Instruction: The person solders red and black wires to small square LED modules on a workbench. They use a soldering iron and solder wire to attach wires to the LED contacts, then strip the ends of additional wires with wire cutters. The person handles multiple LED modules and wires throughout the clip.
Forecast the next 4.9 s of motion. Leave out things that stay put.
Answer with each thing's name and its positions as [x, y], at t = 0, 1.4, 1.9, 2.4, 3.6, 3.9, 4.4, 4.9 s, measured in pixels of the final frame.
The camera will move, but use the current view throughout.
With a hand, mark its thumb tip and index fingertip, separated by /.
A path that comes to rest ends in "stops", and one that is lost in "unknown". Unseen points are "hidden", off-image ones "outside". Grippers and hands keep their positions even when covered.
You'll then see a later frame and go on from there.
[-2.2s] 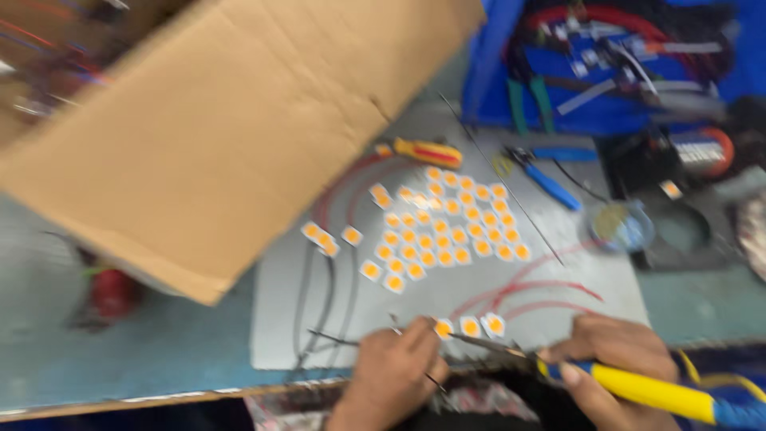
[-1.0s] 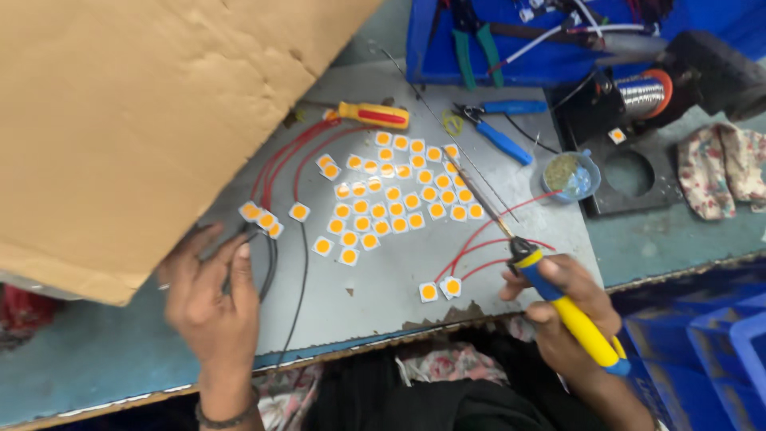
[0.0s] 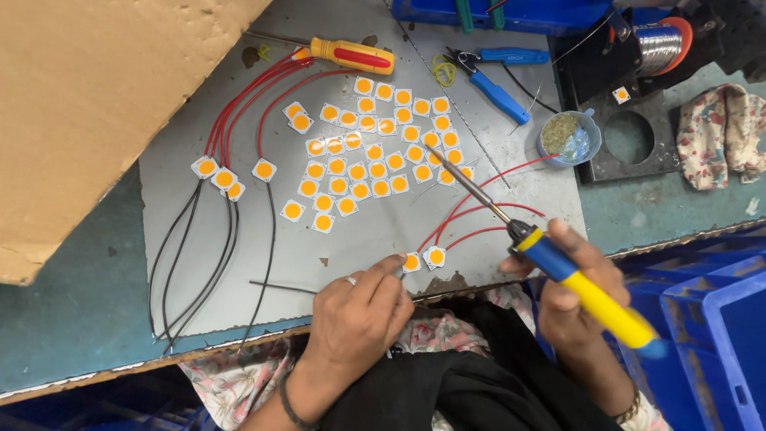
yellow and blue soldering iron: [563, 271] [561, 278] [548, 288] [573, 280] [586, 273] [662, 250] [652, 219] [568, 97]
LED module with red lead: [410, 262] [410, 262] [410, 262] [410, 262] [410, 262] [395, 253] [230, 166] [230, 166]
short black wire: [305, 291] [292, 278] [293, 275] [295, 277] [297, 278] [283, 284] hidden hidden
left hand: [398, 287]/[388, 291] [390, 278]/[380, 272] [391, 276]/[381, 271] [392, 277]/[384, 276] [389, 276]/[382, 276] [382, 275]/[374, 279] [243, 206]/[209, 185] outside
right hand: [555, 296]/[552, 226] [526, 270]/[529, 260] [512, 274]/[522, 269] [541, 271]/[545, 261] [558, 262]/[558, 253] [654, 258]/[652, 233] [644, 248]/[633, 234] [619, 229]/[603, 220]

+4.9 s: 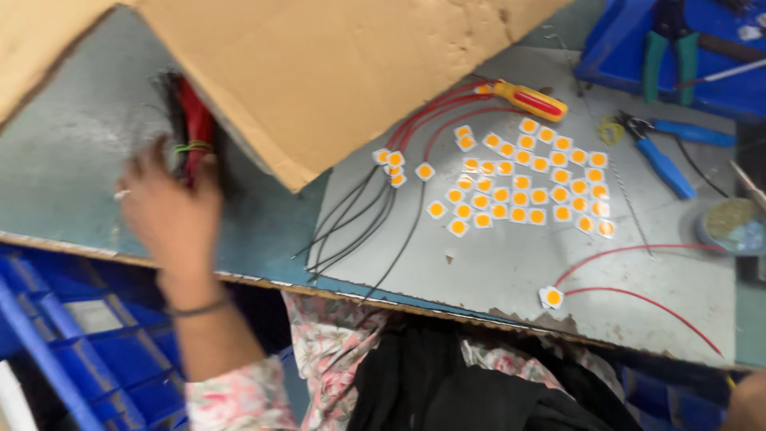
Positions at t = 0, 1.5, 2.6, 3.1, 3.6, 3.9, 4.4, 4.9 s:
yellow and blue soldering iron: [752, 189] outside hidden hidden hidden hidden hidden hidden
bundle of red and black wires: [191, 144] hidden [441, 310] [473, 298] [475, 298] [474, 295] [469, 290] [465, 288]
left hand: [205, 159]/[162, 138] [366, 255]/[369, 220] [432, 311]/[449, 288] [472, 304]/[478, 293] [472, 300]/[482, 292] [470, 303]/[481, 290] [475, 309]/[480, 276] [472, 309]/[480, 273]
right hand: outside/[763, 340] outside [632, 272]/[635, 261] [533, 297]/[538, 285] [496, 298]/[502, 252] [492, 297]/[494, 250] [472, 291]/[479, 235] [464, 285]/[466, 233]

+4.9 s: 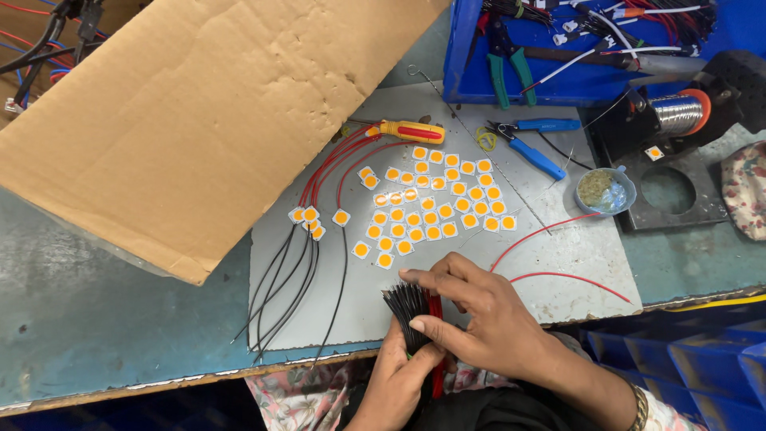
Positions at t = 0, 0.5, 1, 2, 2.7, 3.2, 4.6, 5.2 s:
bundle of red and black wires: [419, 332] [419, 331] [423, 336] hidden hidden [160, 319] stops
blue wire cutters: [531, 139] [531, 139] [531, 139] [531, 139] [531, 139] [524, 131] [525, 310] [525, 313]
pair of black wires: hidden hidden [481, 330] [456, 322] [384, 295] [415, 311] [443, 323] [443, 318]
left hand: [438, 344]/[436, 303] [439, 342]/[432, 297] [422, 345]/[431, 310] [299, 251]/[281, 219] [382, 290]/[379, 274] [427, 310]/[426, 304] [459, 321]/[461, 312] [458, 316]/[461, 309]
right hand: [417, 327]/[404, 274] [422, 328]/[403, 277] [439, 340]/[445, 330] [511, 301]/[520, 279] [532, 174]/[540, 144] [524, 149]/[518, 103] [485, 315]/[494, 290] [487, 312]/[490, 285]

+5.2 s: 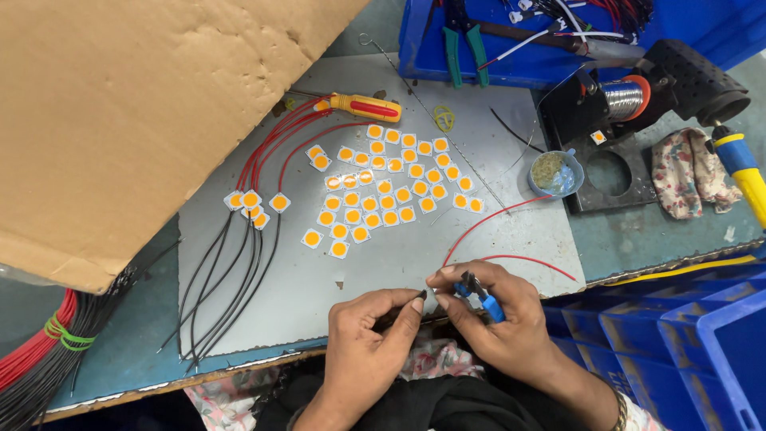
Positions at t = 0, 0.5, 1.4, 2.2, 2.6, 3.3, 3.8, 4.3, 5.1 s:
blue wire cutters: [482, 299] [493, 285] [451, 325] [449, 323] [450, 324] [441, 321] [371, 358] [475, 94] [485, 121]
pair of black wires: [401, 308] [393, 308] [382, 320] [383, 318] [384, 320] [374, 320] [303, 374] [327, 347] [407, 308]
left hand: [417, 305]/[419, 298] [412, 300]/[412, 293] [400, 316]/[402, 303] [399, 317]/[403, 303] [399, 319]/[403, 305] [390, 317]/[391, 303] [317, 367]/[320, 353] [326, 356]/[326, 344] [415, 309]/[406, 302]
right hand: [445, 299]/[448, 272] [467, 314]/[462, 273] [437, 356]/[420, 320] [434, 352]/[418, 319] [433, 352]/[422, 321] [427, 339]/[416, 318] [346, 383]/[340, 362] [456, 106]/[469, 73] [538, 206]/[566, 151]

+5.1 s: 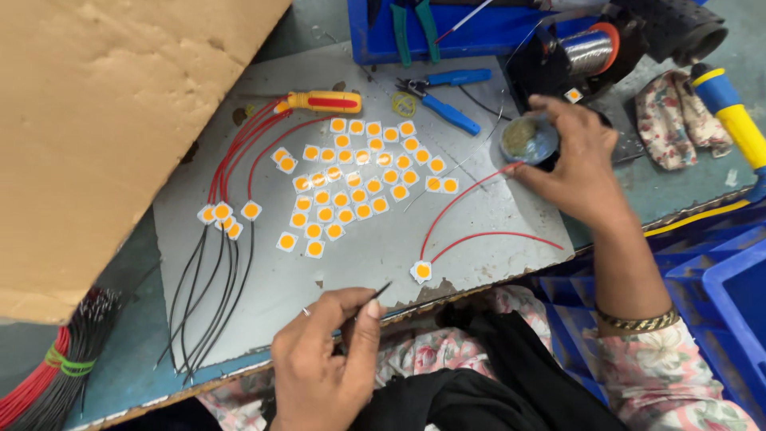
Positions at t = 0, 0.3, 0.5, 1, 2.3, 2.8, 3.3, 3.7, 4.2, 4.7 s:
small blue flux cup: [528, 139] [644, 126] [506, 225] [443, 270] [476, 222] [464, 253] [444, 285] [445, 289] [447, 283] [515, 191]
pair of black wires: [365, 303] [364, 287] [388, 286] [391, 292] [376, 290] [377, 301] [385, 303] [389, 306] [393, 304] [360, 284]
left hand: [373, 304]/[364, 298] [370, 293]/[364, 290] [396, 287]/[387, 287] [404, 291]/[394, 297] [389, 286]/[380, 293] [387, 301]/[374, 309] [398, 306]/[384, 307] [401, 307]/[387, 306] [405, 304]/[391, 306] [367, 282]/[361, 289]
right hand: [515, 176]/[535, 113] [589, 155]/[685, 97] [487, 258]/[539, 190] [438, 286]/[453, 242] [460, 246]/[500, 176] [452, 278]/[478, 208] [437, 307]/[448, 241] [437, 310]/[454, 248] [442, 308]/[454, 237] [490, 217]/[543, 136]

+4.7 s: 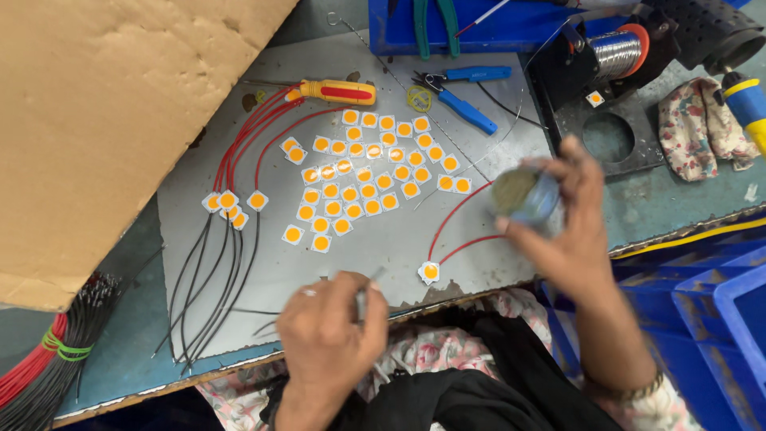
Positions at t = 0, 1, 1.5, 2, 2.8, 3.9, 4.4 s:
yellow and blue soldering iron: [755, 121] [755, 121] [755, 121] hidden hidden [763, 263] [626, 229]
LED module with red lead: [430, 272] [430, 272] [415, 270] [378, 290] [378, 288] [368, 294] [367, 291]
LED module with red lead: hidden hidden [416, 294] [416, 282] [416, 267] [410, 271] [410, 271]
pair of black wires: [363, 287] [353, 323] [343, 327] [337, 346] [330, 329] [257, 291] hidden
left hand: [370, 286]/[363, 293] [366, 321]/[362, 315] [353, 326]/[346, 326] [345, 325]/[333, 323] [341, 304]/[325, 310] [342, 315]/[337, 312] [357, 295]/[358, 289]
right hand: [502, 225]/[565, 144] [450, 285]/[453, 272] [443, 280]/[435, 275] [405, 289]/[385, 280] [408, 274]/[411, 267] outside/[727, 247] [643, 215]/[616, 219]

